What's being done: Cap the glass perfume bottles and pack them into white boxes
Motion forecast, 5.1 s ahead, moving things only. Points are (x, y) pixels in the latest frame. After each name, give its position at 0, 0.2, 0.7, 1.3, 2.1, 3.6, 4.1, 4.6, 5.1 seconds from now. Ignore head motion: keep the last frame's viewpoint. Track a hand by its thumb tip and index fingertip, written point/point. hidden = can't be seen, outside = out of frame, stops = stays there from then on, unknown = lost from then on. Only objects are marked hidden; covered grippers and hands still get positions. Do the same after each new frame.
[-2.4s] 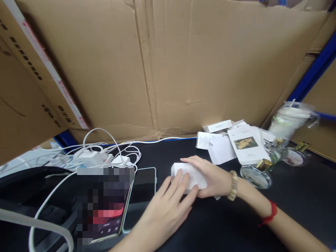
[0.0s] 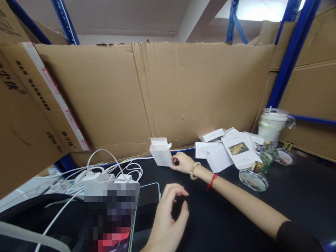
white box with green picture: (162, 154) (165, 152) (151, 148) (165, 172) (165, 172) (150, 154) (150, 155) (143, 153) (149, 162)
plain white box: (218, 157) (218, 157) (218, 157) (217, 154) (220, 163) (217, 159) (219, 157) (208, 154) (207, 156)
left hand: (183, 202)/(189, 199) (187, 213)/(195, 211) (184, 219)/(196, 215) (195, 225)/(205, 239) (165, 209)/(174, 194) (155, 137)/(151, 131) (153, 141)/(149, 133) (157, 151)/(154, 142) (168, 166)/(165, 159)
right hand: (168, 163)/(168, 159) (169, 164)/(169, 161) (162, 159)/(163, 156) (205, 163)/(209, 147) (194, 177)/(187, 169) (211, 172)/(207, 154) (214, 161)/(203, 153) (212, 161)/(196, 161) (209, 174)/(198, 165)

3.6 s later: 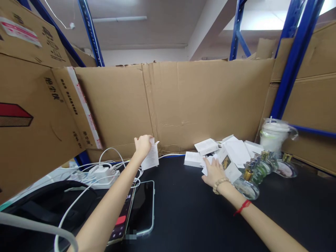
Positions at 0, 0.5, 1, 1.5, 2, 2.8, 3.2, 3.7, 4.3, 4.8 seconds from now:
white box with green picture: (151, 155) (151, 156) (145, 154) (150, 162) (152, 166) stops
plain white box: (210, 165) (210, 162) (198, 158) (199, 160) (197, 162) (180, 174) (189, 154) (196, 151) (205, 148) (182, 160)
white box with yellow picture: (228, 165) (228, 165) (228, 165) (228, 165) (228, 165) (228, 165) (220, 154) (219, 154) (213, 159) (204, 147)
left hand: (156, 140)/(153, 135) (154, 144)/(151, 136) (157, 153)/(155, 145) (165, 167)/(164, 161) (190, 171)/(188, 162) (176, 161)/(177, 163) (184, 142)/(184, 143) unknown
right hand: (205, 177)/(203, 159) (207, 166)/(199, 158) (204, 165)/(190, 164) (202, 178)/(193, 168) (200, 174)/(199, 158) (194, 164)/(195, 154) (216, 162)/(213, 151) (219, 163)/(211, 157) (211, 167)/(206, 162) (193, 178)/(182, 174)

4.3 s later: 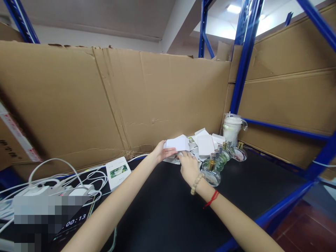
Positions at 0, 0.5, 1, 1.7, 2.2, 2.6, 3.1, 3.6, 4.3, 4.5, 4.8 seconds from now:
plain white box: (177, 145) (153, 161) (142, 182) (144, 172) stops
white box with yellow picture: (184, 155) (175, 144) (175, 144) (179, 144) (182, 161) stops
clear oval perfume bottle with gold neck: (211, 177) (211, 177) (211, 177) (211, 177) (208, 176) (174, 192) (146, 203) (147, 199) (152, 200) (154, 202) (155, 203)
gold perfume cap: (212, 165) (212, 165) (212, 165) (212, 165) (210, 164) (176, 178) (142, 187) (146, 172) (158, 178) (157, 178) (155, 177)
small gold spray nozzle: hidden hidden hidden hidden hidden hidden hidden (145, 187) (148, 190) (144, 191) (154, 184)
left hand: (171, 138)/(173, 140) (144, 169)/(150, 178) (128, 185)/(125, 171) (132, 194)/(133, 178) (137, 202)/(143, 201) (144, 203)/(147, 195) (142, 204)/(144, 195) (141, 203)/(145, 187) (143, 206)/(147, 190) (145, 210)/(148, 193) (146, 209)/(149, 194)
right hand: (181, 164)/(177, 159) (160, 179)/(149, 177) (149, 186)/(149, 168) (179, 157)/(175, 148) (205, 164)/(208, 168) (164, 185)/(172, 183) (134, 196)/(135, 188) (144, 176)/(144, 168) (157, 176)/(155, 175) (145, 190)/(141, 188) (144, 191)/(141, 193)

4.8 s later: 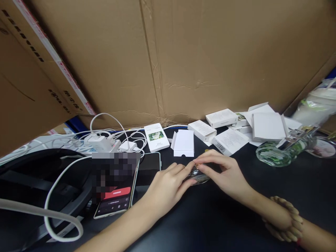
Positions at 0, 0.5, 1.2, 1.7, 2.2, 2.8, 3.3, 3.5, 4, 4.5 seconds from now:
clear oval perfume bottle with gold neck: (198, 175) (195, 170) (191, 163) (192, 158) (192, 155) stops
small gold spray nozzle: (205, 157) (215, 150) (212, 153) (212, 152) stops
left hand: (193, 179)/(195, 165) (188, 174)/(190, 160) (190, 180)/(190, 178) (187, 178)/(192, 167) (185, 177)/(194, 160) (185, 179)/(191, 161) (185, 179)/(191, 166) (185, 179)/(191, 168) (187, 179)/(192, 173) (185, 174)/(188, 174)
right hand: (197, 164)/(192, 164) (211, 151)/(213, 152) (208, 159)/(214, 160) (207, 157)/(213, 160) (209, 159)/(204, 157) (211, 157)/(208, 160) (210, 157)/(208, 160) (210, 157)/(208, 160) (243, 131)/(240, 133) (267, 133)/(266, 136)

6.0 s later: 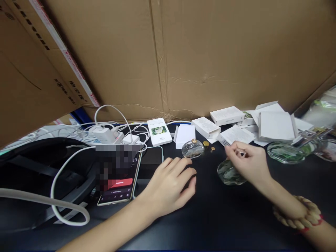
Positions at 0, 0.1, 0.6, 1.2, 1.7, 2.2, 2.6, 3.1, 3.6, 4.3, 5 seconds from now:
green-patterned glass perfume bottle: (230, 172) (221, 176) (199, 172) (199, 171) (198, 170) (195, 164) (195, 159) stops
silver perfume cap: (240, 153) (233, 161) (202, 161) (203, 157) (209, 143) stops
left hand: (193, 177)/(194, 176) (198, 181)/(196, 177) (197, 174)/(191, 172) (196, 173)/(197, 162) (191, 171)/(192, 166) (184, 170)/(186, 175) (187, 171)/(193, 169) (186, 173)/(193, 164) (188, 171)/(192, 166) (188, 171)/(193, 169) (190, 172)/(194, 169)
right hand: (226, 147)/(233, 161) (219, 153)/(222, 167) (195, 163)/(198, 161) (201, 162)/(198, 153) (209, 143)/(205, 137) (206, 149)/(207, 144) (208, 149)/(208, 144) (216, 156)/(216, 156) (211, 154)/(216, 155) (215, 153)/(213, 154) (222, 141)/(226, 143)

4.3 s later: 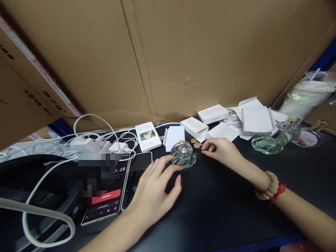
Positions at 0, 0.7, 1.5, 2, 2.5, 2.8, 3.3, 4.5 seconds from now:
green-patterned glass perfume bottle: (267, 144) (267, 144) (263, 146) (260, 148) (233, 158) (202, 177) (191, 179) (191, 175)
left hand: (175, 174)/(181, 172) (177, 175)/(182, 172) (178, 177)/(184, 177) (189, 201)/(191, 197) (190, 198)/(192, 194) (189, 190)/(189, 187) (192, 188)/(191, 177) (185, 187)/(185, 175)
right hand: (204, 152)/(202, 153) (209, 140)/(212, 141) unknown

